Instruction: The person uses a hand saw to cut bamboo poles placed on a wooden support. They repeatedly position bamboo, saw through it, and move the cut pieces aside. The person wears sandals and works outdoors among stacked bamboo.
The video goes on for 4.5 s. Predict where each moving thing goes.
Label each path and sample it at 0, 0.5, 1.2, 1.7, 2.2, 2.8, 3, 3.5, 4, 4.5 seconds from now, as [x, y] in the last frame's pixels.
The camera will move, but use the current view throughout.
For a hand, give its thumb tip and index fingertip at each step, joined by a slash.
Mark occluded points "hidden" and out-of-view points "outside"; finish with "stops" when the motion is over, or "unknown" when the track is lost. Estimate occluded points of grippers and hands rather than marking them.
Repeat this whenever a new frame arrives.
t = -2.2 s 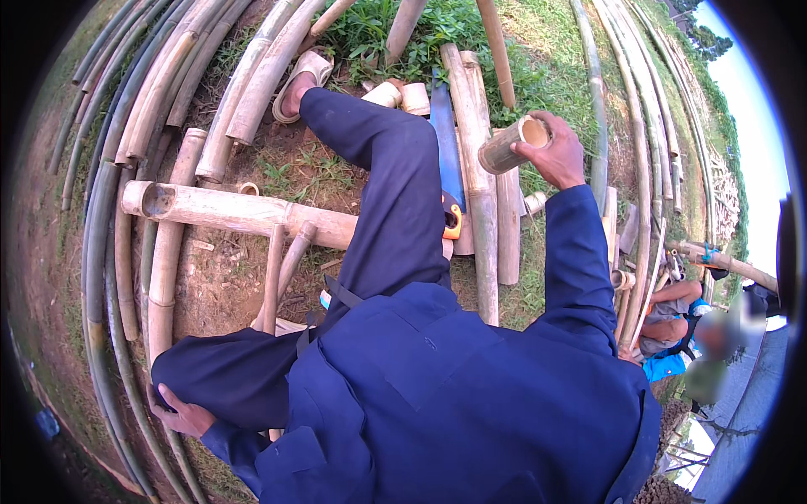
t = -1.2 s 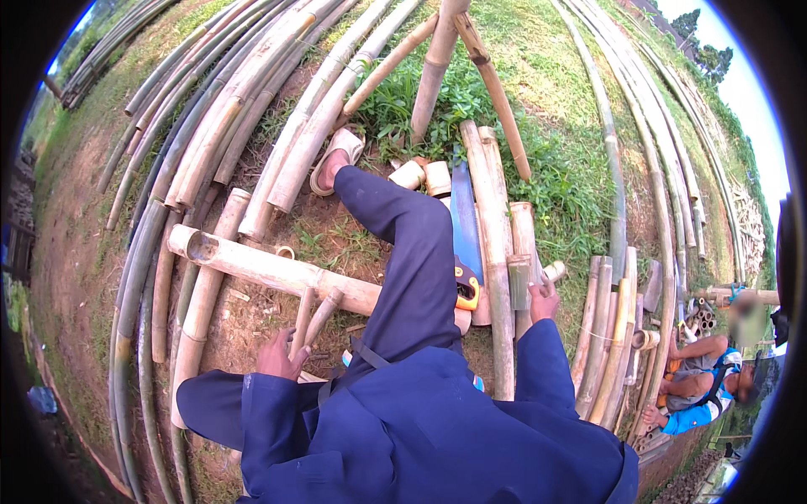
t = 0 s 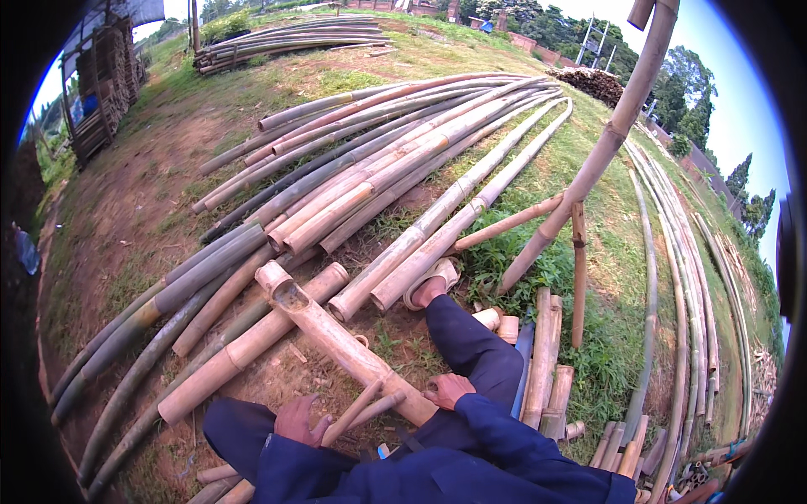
long split bamboo strip: [347, 418] [347, 418] [319, 445] [325, 447] [307, 438] [218, 469] [215, 465] [211, 457] [198, 456] [208, 450]
shorter split bamboo strip: [369, 412] [369, 412] [369, 412] [369, 412] [369, 412] [369, 412] [369, 412] [334, 378] [322, 377] [320, 381]
left hand: [330, 420]/[316, 397] [261, 456]/[224, 435] unknown
right hand: [425, 394]/[433, 388] [361, 437]/[344, 418] [360, 416]/[350, 408] [361, 413]/[355, 408] [351, 406]/[343, 394] [354, 380]/[346, 366] [359, 388]/[347, 366] [356, 367]/[338, 356] [349, 369]/[325, 344] [354, 368]/[332, 341]

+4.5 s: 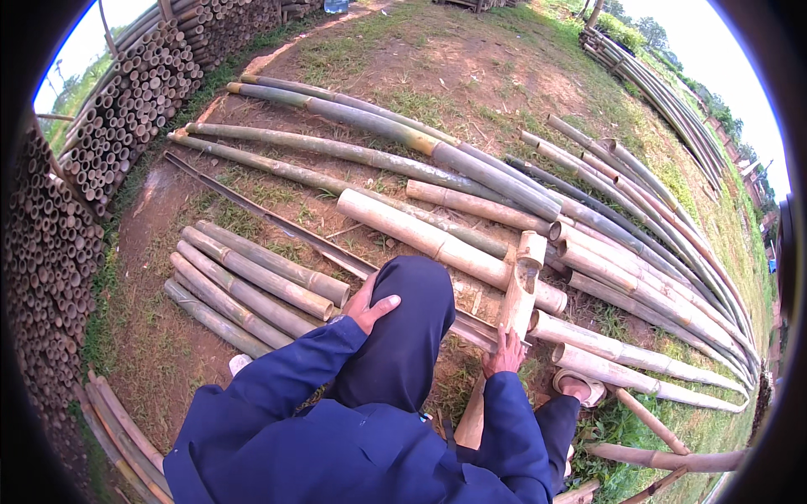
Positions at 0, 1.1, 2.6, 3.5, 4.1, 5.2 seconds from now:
long split bamboo strip: [343, 258] [425, 301] stops
left hand: [395, 297]/[388, 269] [439, 265]/[421, 260] [525, 325]/[524, 304] [619, 269]/[612, 255] [475, 252]/[473, 241] [477, 275]/[478, 263]
right hand: [485, 355]/[502, 325] [551, 422]/[572, 413] [546, 458]/[558, 462] [550, 466]/[559, 469] [541, 464]/[555, 470] [537, 465]/[552, 472]

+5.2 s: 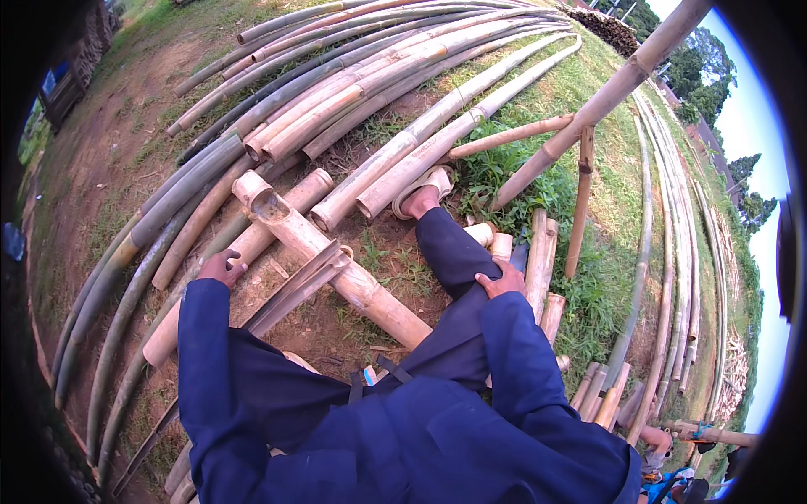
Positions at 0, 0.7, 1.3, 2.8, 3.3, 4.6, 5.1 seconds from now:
long gray-green bamboo pole: [403, 86] [403, 86] [367, 100] [376, 133] [382, 128] [304, 194] [308, 168]
left hand: [244, 266]/[236, 257] [253, 280]/[245, 260] [245, 302]/[240, 271] [290, 261]/[265, 236] [287, 264]/[265, 240] [154, 410]/[144, 390] [248, 217]/[237, 201]
right hand: [478, 276]/[496, 260] [382, 170]/[394, 159] [326, 135]/[326, 143] [247, 284]/[259, 275] [316, 308]/[308, 290] [409, 309]/[402, 296] [482, 287]/[488, 261]

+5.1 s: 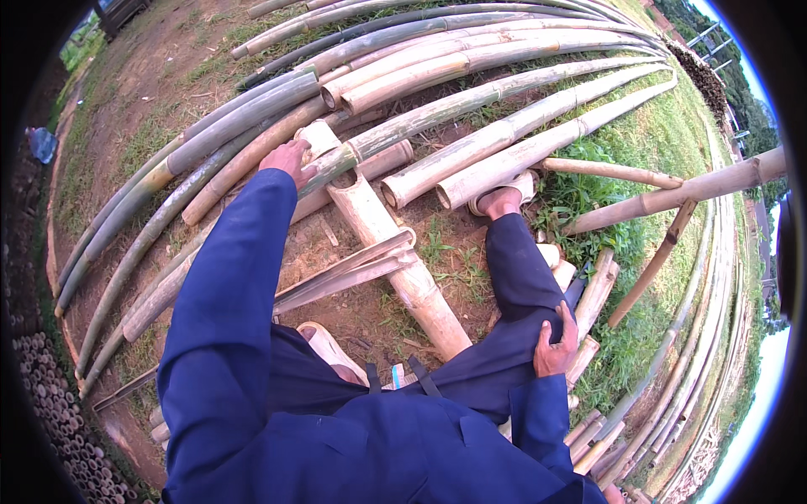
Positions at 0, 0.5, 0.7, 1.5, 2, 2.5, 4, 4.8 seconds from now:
long split bamboo strip: [284, 296] [284, 296] [284, 296] [284, 296] [284, 296] [284, 296] [284, 296] [235, 314]
long gray-green bamboo pole: [391, 131] [420, 118] [430, 117] [393, 154] [319, 180] [327, 173] [228, 244] [204, 275]
left hand: [310, 171]/[300, 149] [378, 157]/[366, 131] [378, 155]/[368, 133] [180, 331]/[167, 297] [163, 261]/[160, 242] [285, 202]/[268, 183] [221, 270]/[199, 241] [183, 341]/[194, 336]
right hand: [540, 324]/[556, 302] [544, 330]/[560, 313] [544, 328]/[561, 310] [541, 323]/[558, 304] [543, 318]/[557, 300] [545, 318]/[557, 303] [479, 286]/[486, 260] [372, 260]/[351, 248]

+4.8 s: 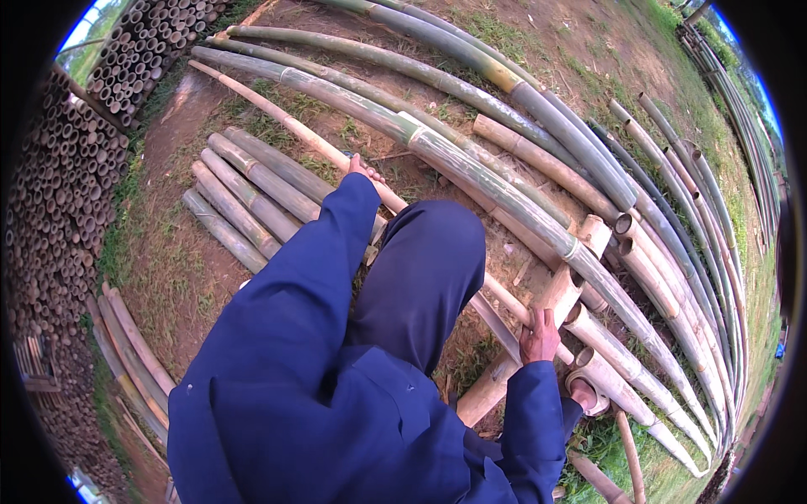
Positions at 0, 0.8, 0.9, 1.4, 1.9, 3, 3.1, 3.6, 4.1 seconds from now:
long split bamboo strip: [373, 186] [395, 136] [404, 131] [458, 164] [483, 169] [465, 157] [467, 162] [500, 192] [536, 232]
long gray-green bamboo pole: [536, 220] [536, 220] [536, 220] [536, 220] [616, 267] [625, 296] [619, 296] [615, 316] [613, 333]
hand saw with orange handle: [534, 484] [534, 484] [534, 484] [534, 484] [534, 484] [534, 484] [534, 484] [534, 484] [500, 492]
left hand: [350, 150]/[361, 162] [359, 106]/[367, 110] [372, 104]/[374, 108] [422, 127]/[408, 101] [506, 228]/[536, 197] [520, 230]/[530, 207] [518, 234]/[529, 211] [514, 245]/[527, 220] [506, 228]/[527, 203]
right hand: [525, 325]/[532, 305] [547, 259]/[555, 236] [558, 261]/[567, 239] [545, 254]/[556, 239] [537, 234]/[545, 220] [434, 461]/[442, 463] [429, 463]/[438, 464] [420, 458]/[430, 459] [418, 453]/[428, 456]

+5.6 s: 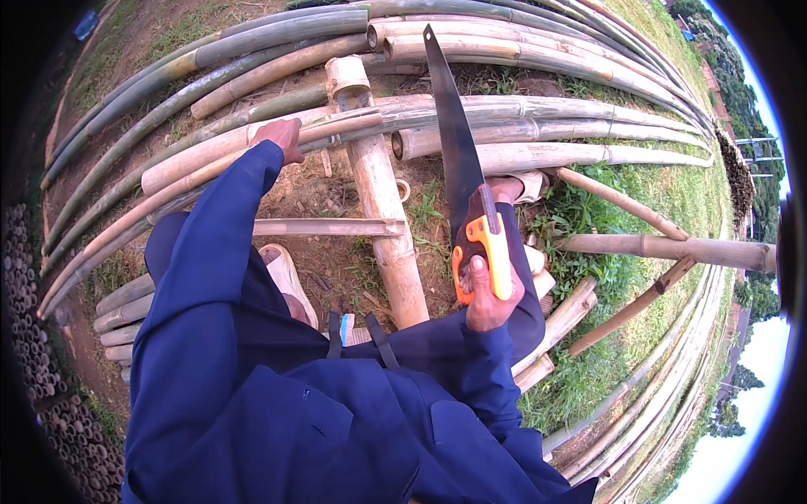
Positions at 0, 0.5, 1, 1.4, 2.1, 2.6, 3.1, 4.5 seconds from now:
long split bamboo strip: [202, 175] [206, 172] [205, 173] [203, 176] [209, 169] [138, 192] stops
long gray-green bamboo pole: [391, 113] [382, 118] [381, 118] [370, 121] [380, 117] [371, 119] [364, 122] [362, 120]
hand saw with orange handle: [465, 176] [399, 142] [396, 126] [408, 193] [388, 107] [387, 100] [394, 116] [412, 214]
left hand: [299, 156]/[292, 133] [297, 157]/[292, 133] [299, 159]/[293, 135] [298, 161]/[290, 137] [302, 158]/[295, 133] [293, 104]/[276, 84] [306, 155]/[293, 131] [302, 159]/[289, 136]
right hand: [475, 261]/[479, 251] [407, 212]/[413, 205] [406, 201]/[411, 202] [419, 264]/[420, 254] [401, 179]/[404, 181] [396, 173]/[399, 174] [398, 179]/[401, 179] [425, 298]/[427, 279]

